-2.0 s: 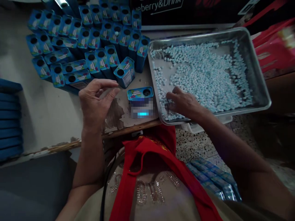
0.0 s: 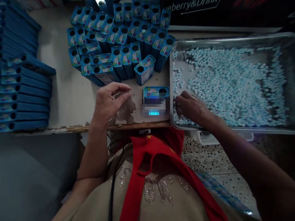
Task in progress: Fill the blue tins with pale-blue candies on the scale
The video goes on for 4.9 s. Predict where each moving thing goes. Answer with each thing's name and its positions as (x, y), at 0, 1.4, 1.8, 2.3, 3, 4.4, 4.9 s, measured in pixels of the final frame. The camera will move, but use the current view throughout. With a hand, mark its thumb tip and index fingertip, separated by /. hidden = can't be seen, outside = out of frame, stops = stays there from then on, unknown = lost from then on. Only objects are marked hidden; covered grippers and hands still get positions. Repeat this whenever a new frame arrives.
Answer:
left hand: (132, 93)/(131, 91) (134, 92)/(129, 89) (129, 98)/(127, 94) (130, 94)/(127, 91) (123, 96)/(122, 91) (127, 96)/(124, 93) (127, 97)/(124, 93)
right hand: (179, 107)/(175, 105) (192, 113)/(187, 104) (190, 104)/(192, 104) (165, 94)/(161, 93) (185, 103)/(181, 95) (164, 91)/(164, 89) (164, 88)/(164, 86)

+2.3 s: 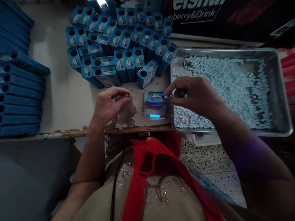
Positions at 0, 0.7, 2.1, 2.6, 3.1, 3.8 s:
left hand: (132, 98)/(129, 95) (125, 99)/(124, 95) (129, 100)/(125, 97) (128, 100)/(125, 97) (135, 102)/(131, 94) (137, 102)/(131, 96)
right hand: (168, 99)/(164, 98) (185, 107)/(181, 100) (168, 96)/(167, 94) (168, 93)/(168, 91) (189, 106)/(189, 102) (168, 93)/(168, 94)

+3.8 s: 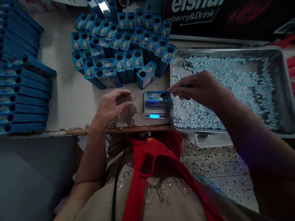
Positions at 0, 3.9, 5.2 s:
blue candy tin: (147, 74) (147, 74) (190, 85)
left hand: (137, 102)/(131, 96) (113, 99)/(107, 89) (188, 94)/(191, 80)
right hand: (167, 93)/(167, 94) (212, 89)/(210, 94) (280, 19)/(227, 55)

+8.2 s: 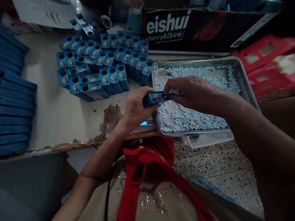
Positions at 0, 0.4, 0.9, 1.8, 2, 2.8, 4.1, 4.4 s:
blue candy tin: (156, 98) (170, 98) (143, 102) (141, 106) stops
left hand: (158, 105)/(155, 94) (174, 106)/(171, 93) (149, 108)/(141, 98) (149, 111)/(144, 102) (129, 100)/(127, 95) (121, 105)/(118, 102) (122, 107)/(119, 102) (128, 107)/(123, 100)
right hand: (172, 97)/(164, 98) (182, 100)/(175, 97) (190, 100)/(189, 96) (173, 107)/(175, 105) (172, 107)/(171, 106) (157, 100)/(149, 103) (144, 97)/(143, 95) (179, 99)/(177, 95)

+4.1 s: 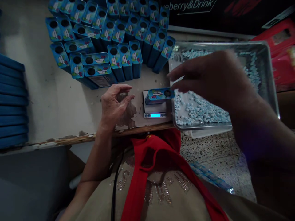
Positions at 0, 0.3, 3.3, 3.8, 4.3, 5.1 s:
handful of pale-blue candies: hidden hidden hidden hidden (211, 92) (198, 80)
left hand: (134, 96)/(130, 90) (144, 96)/(137, 87) unknown
right hand: (168, 84)/(166, 81) (199, 89)/(197, 84) (195, 94)/(208, 71) (196, 69)/(197, 71) (219, 75)/(219, 83) (224, 45)/(198, 70)

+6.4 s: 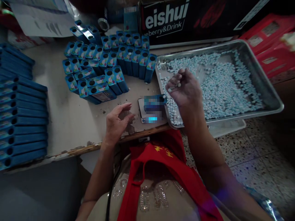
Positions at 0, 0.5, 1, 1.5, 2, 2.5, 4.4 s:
blue candy tin: (120, 79) (120, 79) (120, 79) (120, 79) (120, 79) (120, 79) (149, 105)
handful of pale-blue candies: (176, 84) (209, 84) (179, 89) hidden hidden hidden hidden
left hand: (134, 114)/(131, 104) (134, 112)/(131, 103) (146, 113)/(137, 93) (153, 112)/(147, 95) (151, 111)/(149, 97) (152, 112)/(150, 95) unknown
right hand: (186, 61)/(180, 75) (204, 81)/(205, 79) (172, 98)/(171, 96) (165, 97)/(162, 98) (161, 98)/(165, 99) (157, 95)/(169, 96) (156, 104)/(160, 105)

